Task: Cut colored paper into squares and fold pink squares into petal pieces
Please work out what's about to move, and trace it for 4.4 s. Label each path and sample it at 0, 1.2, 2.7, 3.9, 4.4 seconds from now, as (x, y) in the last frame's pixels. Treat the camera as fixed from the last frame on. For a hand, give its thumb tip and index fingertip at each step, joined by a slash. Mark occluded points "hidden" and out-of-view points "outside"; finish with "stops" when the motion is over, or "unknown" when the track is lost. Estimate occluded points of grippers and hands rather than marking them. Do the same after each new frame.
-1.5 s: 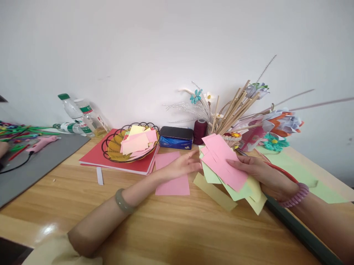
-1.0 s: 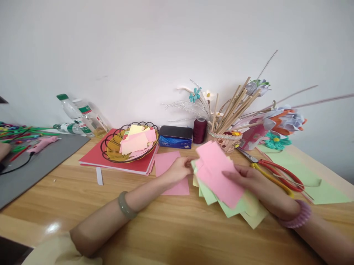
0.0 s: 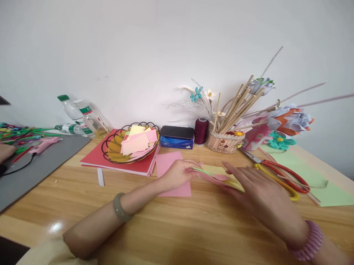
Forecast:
stack of colored paper strips: (216, 177) (206, 166) (206, 178) (208, 173) (226, 207)
left hand: (200, 175)/(204, 173) (196, 167)/(201, 147) (188, 176)/(197, 157) (204, 175)/(210, 171) (207, 199)/(204, 205)
right hand: (227, 183)/(221, 166) (221, 176)/(212, 169) (219, 178)/(220, 156) (225, 186)/(210, 175) (216, 206)/(213, 159)

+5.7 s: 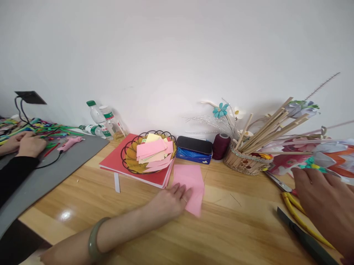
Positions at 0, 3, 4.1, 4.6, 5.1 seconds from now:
left hand: (181, 200)/(190, 191) (226, 145)/(222, 134) (228, 144)/(224, 134) (227, 145)/(227, 136) (230, 144)/(223, 133)
right hand: (287, 190)/(275, 182) (233, 180)/(234, 170) unknown

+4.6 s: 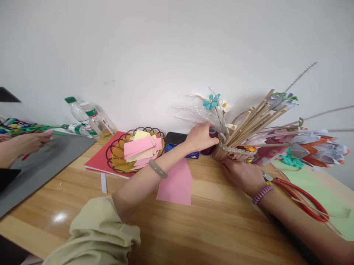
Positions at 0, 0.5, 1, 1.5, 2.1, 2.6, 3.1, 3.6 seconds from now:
pink paper square: (175, 183) (175, 183) (175, 183) (182, 186) (209, 201) (208, 206) stops
left hand: (215, 139)/(214, 130) (217, 138)/(211, 127) (199, 145)/(203, 141) (178, 204)/(183, 197) (197, 203)/(200, 208) (192, 206)/(195, 212) (194, 201)/(197, 207) (190, 197)/(196, 204)

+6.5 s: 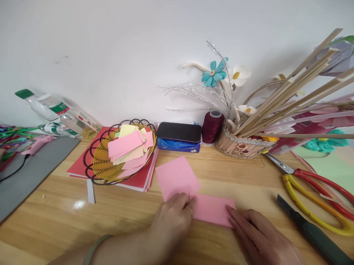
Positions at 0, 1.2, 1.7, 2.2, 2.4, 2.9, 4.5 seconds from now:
pink paper square: (213, 210) (215, 208) (217, 211) (213, 211) (213, 210) (215, 213) (220, 217)
left hand: (191, 202)/(193, 203) (201, 213)/(210, 208) (207, 221)/(210, 213) (188, 240)/(195, 224) (186, 228)/(193, 221) (187, 230)/(195, 221) (200, 211)/(203, 214)

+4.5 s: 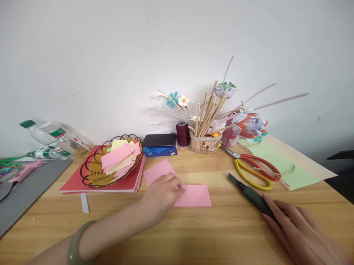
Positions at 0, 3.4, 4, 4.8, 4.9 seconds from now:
pink paper square: (192, 196) (187, 173) stops
dark green utility knife: (260, 202) hidden (216, 193) (213, 186) (214, 186)
left hand: (178, 194)/(181, 197) (189, 174)/(190, 161) unknown

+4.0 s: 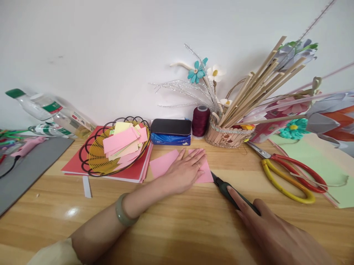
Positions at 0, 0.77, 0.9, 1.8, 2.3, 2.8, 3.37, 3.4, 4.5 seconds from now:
pink paper square: (200, 168) (201, 167) (201, 167) (202, 167) (200, 170) (202, 172) (121, 145) stops
pink paper square: (164, 164) (164, 164) (164, 164) (164, 164) (164, 164) (164, 164) (164, 164) (165, 174) (205, 204)
dark green utility knife: (241, 201) (236, 190) (237, 190) (230, 173) (237, 167) (250, 175) (268, 188) stops
right hand: (273, 228)/(232, 191) (263, 212)/(226, 180) (263, 210)/(225, 179) (236, 181)/(221, 163) (246, 176)/(231, 158) (259, 195)/(244, 170) (200, 195)/(188, 182) (196, 194)/(185, 180) (227, 208)/(225, 194)

